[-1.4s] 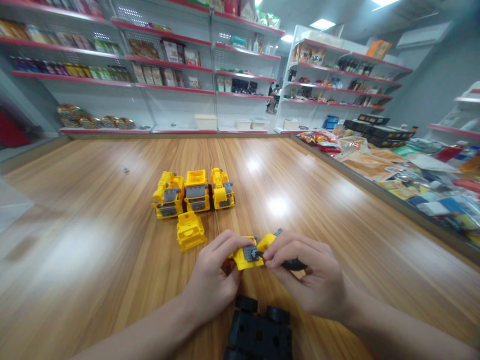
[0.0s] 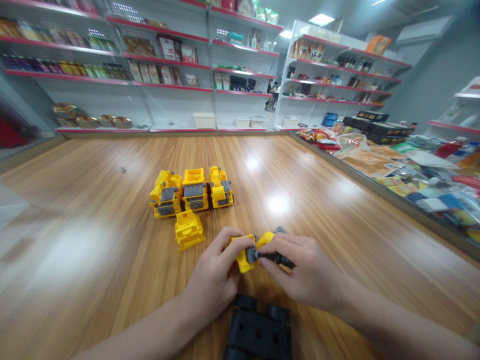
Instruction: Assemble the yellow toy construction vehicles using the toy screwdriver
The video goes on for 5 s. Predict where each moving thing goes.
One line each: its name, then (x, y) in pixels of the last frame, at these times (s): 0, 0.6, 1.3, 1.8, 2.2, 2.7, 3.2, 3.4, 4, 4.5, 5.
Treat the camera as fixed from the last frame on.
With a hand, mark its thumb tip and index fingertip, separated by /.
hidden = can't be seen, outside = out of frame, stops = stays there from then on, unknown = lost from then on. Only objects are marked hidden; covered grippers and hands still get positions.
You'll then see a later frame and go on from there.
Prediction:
right hand: (266, 260)/(260, 260) (264, 258)/(263, 264) (267, 265)/(263, 264) (268, 265)/(266, 269) (268, 266)/(268, 270) (267, 266)/(272, 279) (267, 268)/(269, 273) (268, 267)/(272, 276) (267, 262)/(273, 276) (268, 266)/(274, 278) (268, 260)/(274, 271)

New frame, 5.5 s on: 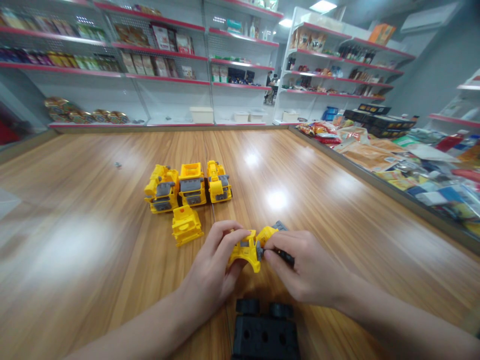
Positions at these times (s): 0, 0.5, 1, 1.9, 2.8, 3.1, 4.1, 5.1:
yellow toy truck cab: (246, 251) (247, 252) (247, 252) (246, 252) (246, 252) (247, 252) (246, 252) (240, 242)
black toy screwdriver: (281, 255) (280, 256) (281, 256) (281, 256) (280, 257) (282, 257) (285, 251) (296, 219)
left hand: (238, 251)/(250, 236) (237, 253)/(250, 237) (236, 253)/(251, 238) (236, 254)/(251, 238) (234, 256)/(249, 241) (239, 258)/(251, 241) (240, 255)/(239, 253) (249, 252)/(244, 227)
right hand: (271, 258)/(273, 267) (270, 259)/(270, 268) (268, 255)/(275, 268) (271, 261)/(274, 267) (267, 256)/(281, 274) (268, 257)/(282, 275) (264, 259)/(256, 251) (290, 220)/(284, 216)

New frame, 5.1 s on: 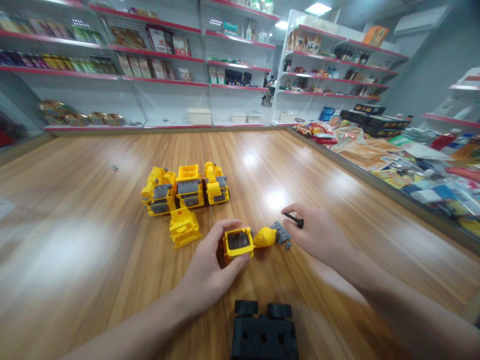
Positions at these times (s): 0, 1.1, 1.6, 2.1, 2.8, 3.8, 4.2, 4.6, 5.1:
yellow toy truck cab: (239, 243) (242, 257) (244, 256) (251, 252) (244, 253) (244, 249) (244, 249) (237, 246) (232, 255)
black toy screwdriver: (294, 219) (285, 228) (290, 223) (286, 239) (286, 243) (279, 241) (278, 250) (294, 222) (285, 225)
gray toy cab roof panel: (281, 232) (277, 226) (276, 220) (255, 246) (254, 256) (253, 250) (247, 260) (237, 251) (224, 241)
yellow toy mixer drum: (265, 237) (262, 237) (253, 225) stops
left hand: (247, 253)/(242, 228) (246, 262)/(254, 239) (241, 269)/(246, 241) (250, 262)/(255, 239) (240, 261)/(253, 237) (241, 264)/(252, 240) (242, 266)/(245, 248) (231, 245)/(236, 236) (227, 228)/(233, 232)
right hand: (287, 221)/(282, 217) (279, 231)/(279, 220) (283, 223)/(284, 224) (268, 243)/(257, 238) (264, 252)/(259, 246) (261, 244)/(262, 238) (254, 264)/(253, 236) (275, 223)/(271, 211) (279, 226)/(277, 228)

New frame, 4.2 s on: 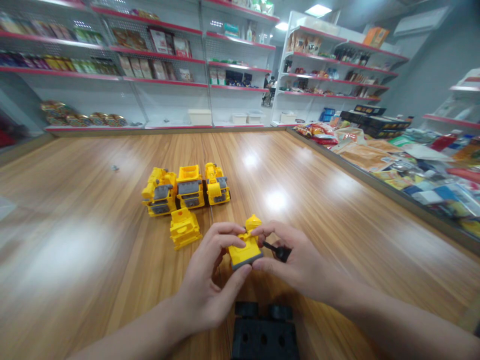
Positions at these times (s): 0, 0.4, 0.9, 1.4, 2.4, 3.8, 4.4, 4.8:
yellow toy truck cab: (245, 250) (237, 247) (232, 256) (239, 263) (240, 271) (237, 263) stops
black toy screwdriver: (278, 251) (294, 223) (285, 226) (279, 248) (279, 246) (276, 260) stops
gray toy cab roof panel: (247, 262) (236, 252) (224, 242) (238, 249) (236, 255) (235, 261) stops
small gray toy screw: hidden hidden (275, 224) (257, 247) (254, 255) stops
left hand: (242, 267)/(245, 249) (231, 246)/(236, 237) (228, 229)/(234, 232) (239, 233)/(246, 240) (252, 254)/(256, 256) (249, 260)/(255, 255) stops
right hand: (254, 265)/(254, 237) (275, 224)/(271, 212) (279, 227)/(277, 229) (262, 253)/(260, 250) (259, 257)/(265, 255) (262, 262)/(262, 269) (262, 262)/(262, 266) (262, 260)/(260, 265)

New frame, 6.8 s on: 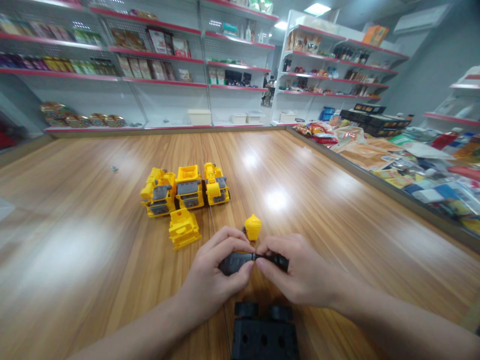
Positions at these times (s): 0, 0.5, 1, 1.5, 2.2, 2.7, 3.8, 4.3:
left hand: (248, 261)/(255, 256) (248, 261)/(254, 257) (248, 262)/(253, 255) (246, 265)/(253, 260) (246, 265)/(254, 260) (245, 264)/(253, 259) (246, 272)/(255, 268) (247, 273)/(255, 269)
right hand: (262, 264)/(262, 270) (261, 263)/(260, 269) (261, 262)/(263, 274) (260, 267)/(270, 280) (259, 265)/(273, 282) (261, 262)/(264, 276) (259, 269)/(268, 288) (259, 272)/(268, 288)

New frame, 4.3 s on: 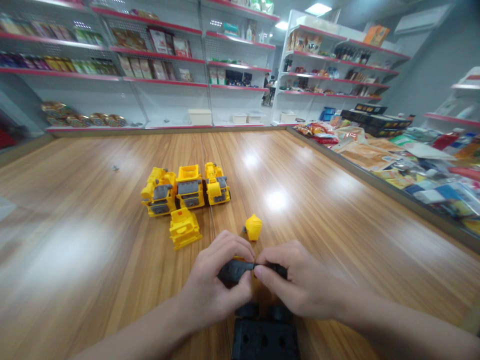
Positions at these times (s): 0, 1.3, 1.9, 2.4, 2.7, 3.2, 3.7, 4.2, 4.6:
yellow toy truck cab: (236, 272) (239, 267) (241, 265) (248, 271) (268, 233) (279, 219) (276, 224) (266, 234) (251, 254)
black toy screwdriver: (275, 269) (281, 236) (277, 256) (276, 264) (300, 247) (303, 237) (303, 240) (297, 249) (285, 255)
gray toy cab roof panel: (235, 270) (239, 259) (242, 256) (259, 263) (265, 215) (264, 215) (263, 215) (262, 215) hidden
black wheeled toy chassis: (265, 336) (265, 336) (265, 336) (265, 336) (265, 336) (269, 308) (273, 298) (244, 274) (236, 281)
left hand: (247, 273)/(256, 269) (251, 269)/(256, 252) (232, 270)/(249, 243) (242, 254)/(243, 237) (244, 309)/(243, 275) outside/(289, 298) (256, 334)/(264, 244) (249, 285)/(232, 225) (246, 285)/(236, 229)
right hand: (260, 272)/(268, 288) (270, 238)/(266, 240) (267, 261)/(248, 244) (264, 283)/(250, 262) (282, 228)/(275, 237) (299, 213)/(295, 233) (296, 217)/(294, 238) (285, 229)/(277, 241) (263, 271)/(255, 252)

